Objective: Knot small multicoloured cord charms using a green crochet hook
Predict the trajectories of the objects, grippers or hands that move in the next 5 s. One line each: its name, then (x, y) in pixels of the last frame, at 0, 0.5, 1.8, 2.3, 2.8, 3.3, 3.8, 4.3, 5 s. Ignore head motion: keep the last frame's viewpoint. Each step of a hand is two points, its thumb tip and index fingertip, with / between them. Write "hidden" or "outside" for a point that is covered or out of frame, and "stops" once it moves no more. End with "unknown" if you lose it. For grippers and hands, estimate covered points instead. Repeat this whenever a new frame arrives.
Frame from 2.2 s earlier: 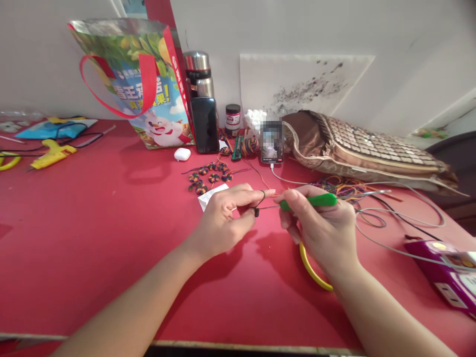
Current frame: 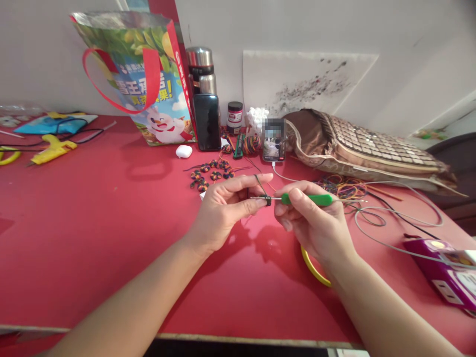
green crochet hook: (300, 200) (304, 201) (300, 205) (284, 209) (293, 203) (310, 203) (321, 204) (324, 210) (305, 196)
small dark knotted cord charm: (266, 200) (268, 197) (264, 196) (263, 193) (261, 194) (261, 199) (261, 211) (262, 222) (265, 200)
left hand: (275, 203)/(273, 177) (275, 199)/(270, 174) (273, 201)/(265, 175) (272, 194)/(262, 174) (268, 198)/(262, 171) (269, 202)/(268, 174) (270, 216)/(281, 189) (269, 230)/(288, 205) (280, 209)/(276, 179)
right hand: (289, 188)/(282, 196) (296, 188)/(285, 195) (288, 192)/(276, 191) (271, 210)/(263, 188) (286, 201)/(276, 188) (294, 192)/(290, 192) (298, 200)/(296, 200) (306, 208)/(298, 210) (295, 187)/(286, 193)

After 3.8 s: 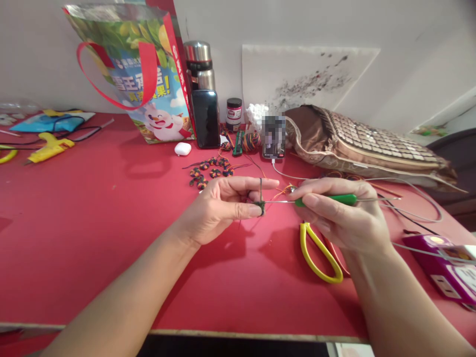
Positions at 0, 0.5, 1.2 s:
green crochet hook: (320, 200) (323, 206) (304, 192)
small dark knotted cord charm: (260, 207) (261, 218) (264, 196)
left hand: (269, 212)/(280, 185) (268, 226)/(287, 202) (279, 205)/(275, 175)
right hand: (297, 196)/(295, 196) (305, 203)/(297, 206) (295, 183)/(285, 189)

